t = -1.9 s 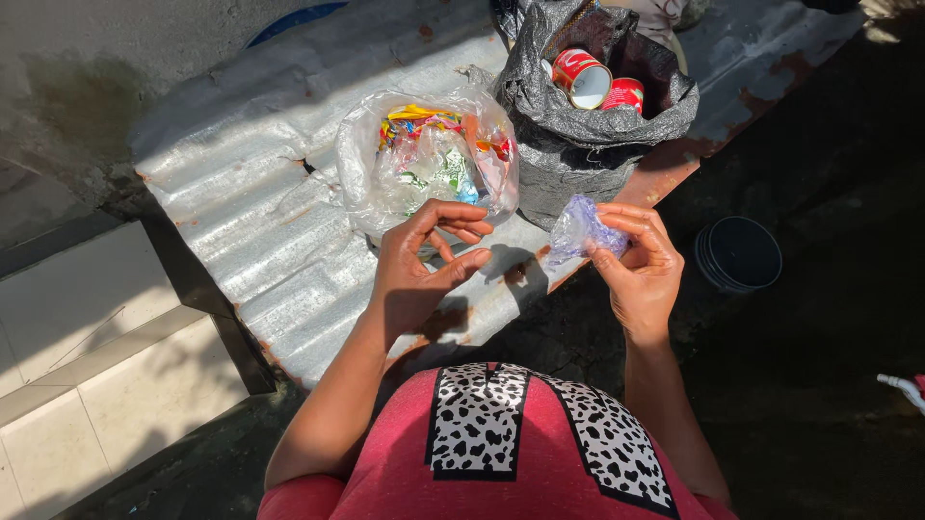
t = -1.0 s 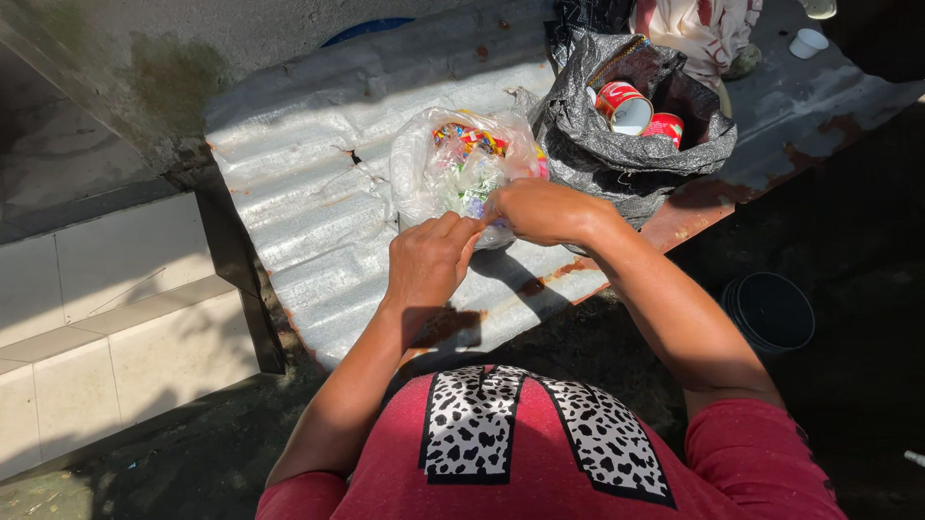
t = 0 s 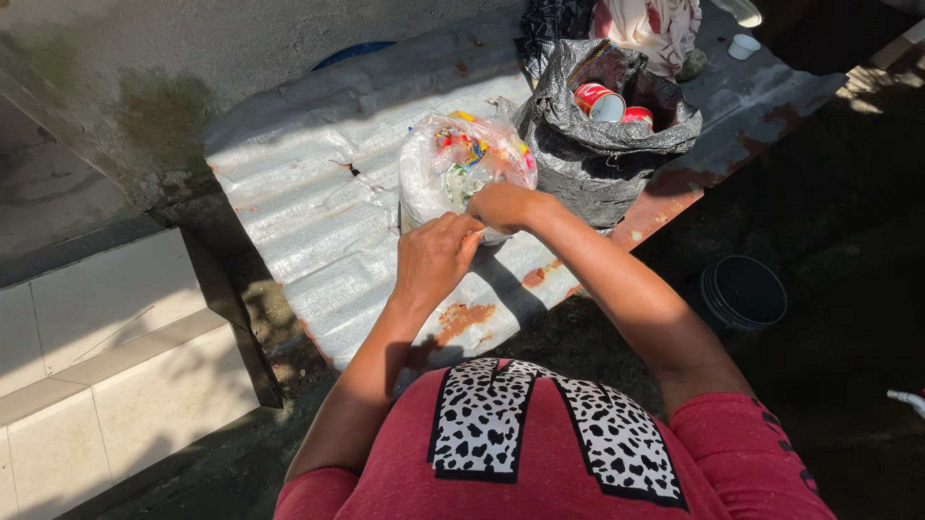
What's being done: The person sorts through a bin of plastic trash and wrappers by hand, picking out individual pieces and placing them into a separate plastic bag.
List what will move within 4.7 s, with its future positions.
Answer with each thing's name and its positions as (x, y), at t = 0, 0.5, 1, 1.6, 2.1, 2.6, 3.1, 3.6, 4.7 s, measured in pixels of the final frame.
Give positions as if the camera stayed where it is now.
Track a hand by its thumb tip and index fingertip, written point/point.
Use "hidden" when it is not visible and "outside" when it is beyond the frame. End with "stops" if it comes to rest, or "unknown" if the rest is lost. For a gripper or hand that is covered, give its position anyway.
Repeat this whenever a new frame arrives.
left hand: (479, 234)/(475, 227) (478, 237)/(475, 219) (454, 382)/(471, 346) outside outside outside outside outside unknown
right hand: (493, 224)/(478, 223) (517, 217)/(505, 202) (536, 401)/(525, 393) outside/(416, 519) outside outside outside outside outside

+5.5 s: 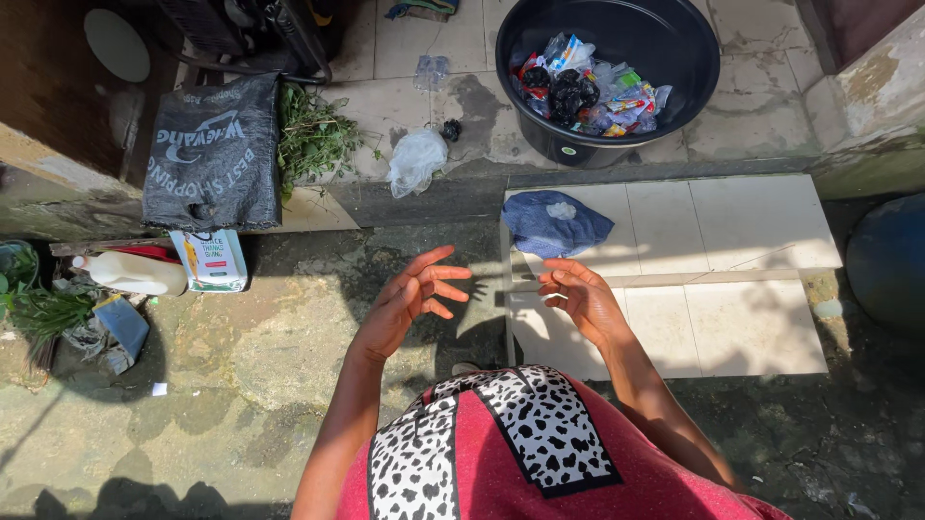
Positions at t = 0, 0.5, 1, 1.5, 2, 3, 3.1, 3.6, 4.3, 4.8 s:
large crumpled black plastic bag: (572, 95) (572, 95) (572, 95) (572, 95) (572, 95) (572, 95) (572, 95) (516, 138) (574, 104) (574, 106)
left hand: (413, 281)/(447, 250) (375, 170)/(404, 162) (364, 101)/(397, 109) (338, 17)/(380, 44) (426, 7)/(451, 49) (477, 43)/(497, 74) (476, 46)/(495, 77) (480, 49)/(493, 81) (484, 55)/(494, 84) (483, 57)/(493, 83)
right hand: (560, 272)/(548, 264) (494, 211)/(487, 205) (455, 170)/(452, 168) (482, 150)/(507, 141) (524, 154)/(554, 163) (548, 119)/(578, 109) (542, 112)/(576, 89) (527, 139)/(531, 119) (572, 116)/(592, 114) (527, 119)/(546, 113)

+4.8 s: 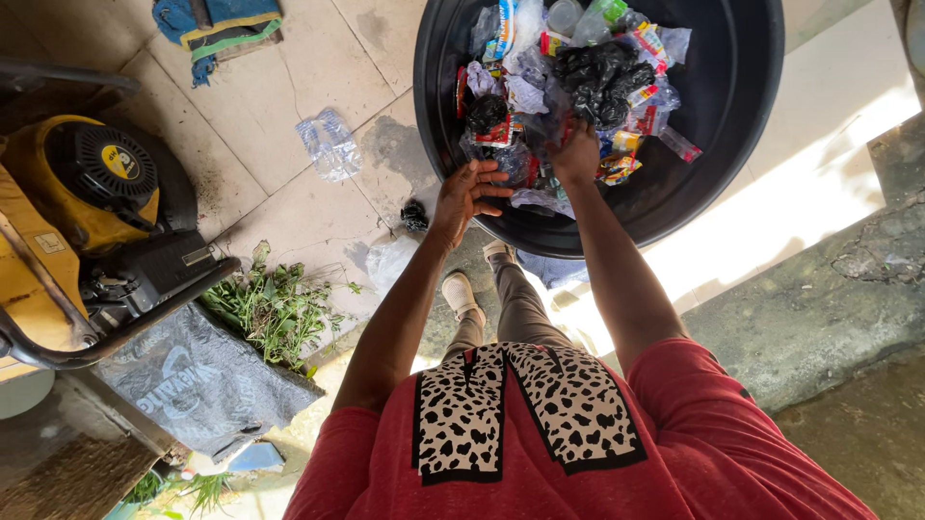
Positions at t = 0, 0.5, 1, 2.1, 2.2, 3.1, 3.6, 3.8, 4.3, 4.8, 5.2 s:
flat clear sachet with faint blue print: (545, 133) (554, 133) (594, 168) (645, 287) (659, 304) outside outside outside outside outside outside
left hand: (473, 164)/(495, 166) (469, 168)/(493, 170) (512, 190)/(514, 177) (635, 272)/(635, 265) (648, 290)/(653, 281) outside outside outside outside outside outside
right hand: (546, 142)/(569, 121) (569, 133)/(573, 128) (602, 192)/(610, 195) (665, 314)/(678, 313) (672, 337)/(692, 329) outside outside outside outside outside outside

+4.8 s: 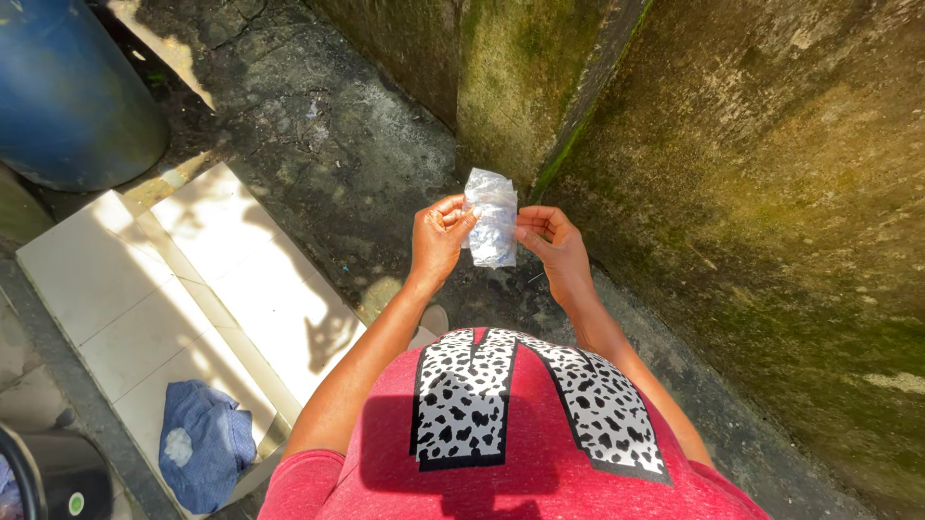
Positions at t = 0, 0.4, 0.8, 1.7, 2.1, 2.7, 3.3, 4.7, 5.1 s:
flat clear sachet with faint blue print: (491, 218) (457, 143) (358, 53) outside outside outside outside hidden outside
left hand: (478, 213)/(476, 200) (448, 134)/(447, 127) (326, 27)/(352, 37) outside outside outside outside outside outside
right hand: (516, 232)/(523, 212) (474, 143)/(478, 140) (376, 52)/(381, 50) outside outside outside outside outside outside

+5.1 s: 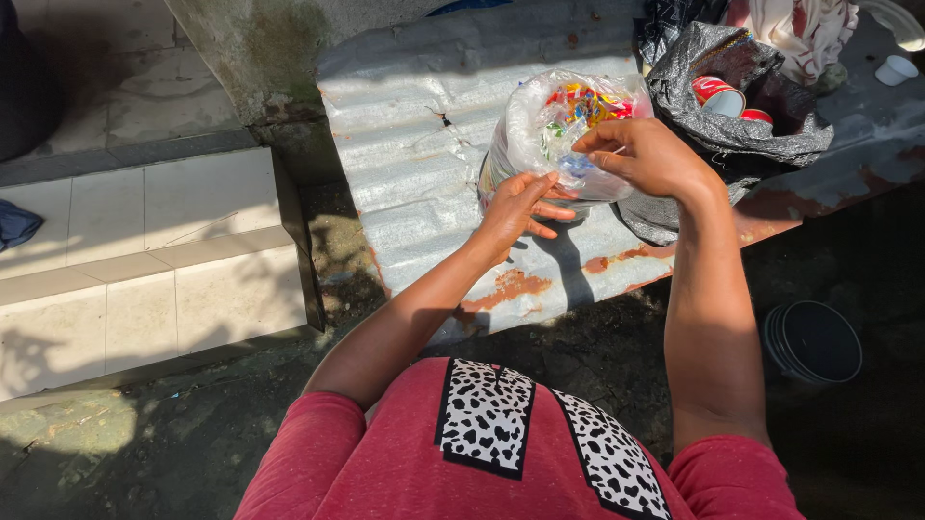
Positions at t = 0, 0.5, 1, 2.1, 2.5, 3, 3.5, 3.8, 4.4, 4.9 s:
left hand: (551, 173)/(562, 188) (407, 283)/(423, 302) (130, 391)/(157, 397) outside outside outside outside outside outside outside
right hand: (594, 161)/(583, 146) (493, 312)/(482, 305) (230, 391)/(231, 370) outside outside outside outside outside outside outside

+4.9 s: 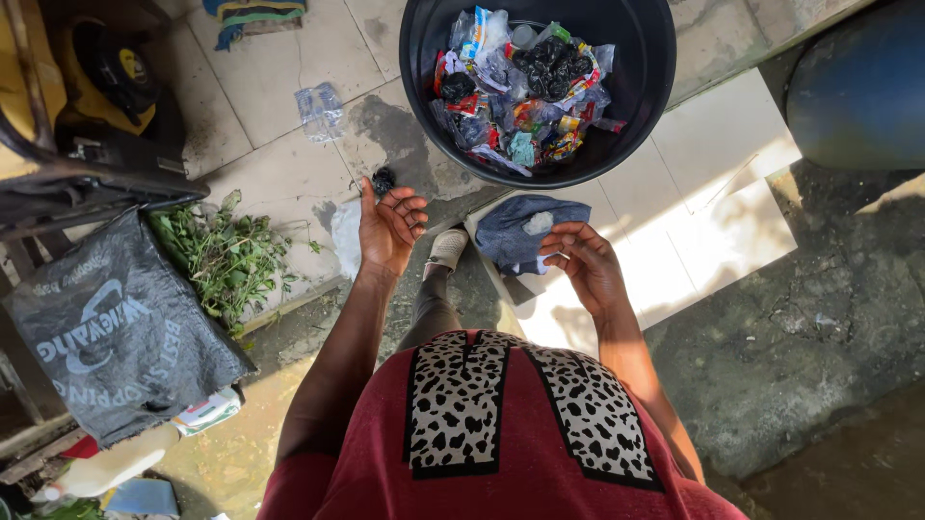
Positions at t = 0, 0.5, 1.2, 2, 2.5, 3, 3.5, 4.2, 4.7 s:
red Gino tomato paste wrapper: (464, 105) (464, 105) (425, 102) (422, 91) (419, 84) (478, 73) (498, 109) (436, 106) (436, 106)
twisted clear sachet with blue print: hidden hidden hidden hidden hidden (488, 120) (483, 150) (460, 189) (484, 257)
small black plastic wad: (457, 87) (457, 87) (457, 87) (428, 74) (420, 63) (423, 39) stops
left hand: (360, 185)/(407, 197) (397, 102)/(405, 97) (408, 109)/(413, 90) (409, 107)/(414, 89) (406, 104)/(410, 86) (434, 99)/(426, 83) (487, 141)/(472, 112) (454, 199)/(457, 179) (471, 281)/(486, 272)
right hand: (565, 239)/(556, 231) (466, 162)/(467, 156) (439, 136)/(439, 97) (442, 107)/(445, 99) (433, 100)/(431, 86) (487, 117)/(494, 99) (491, 144)/(497, 140) (463, 210)/(473, 194) (495, 290)/(502, 293)

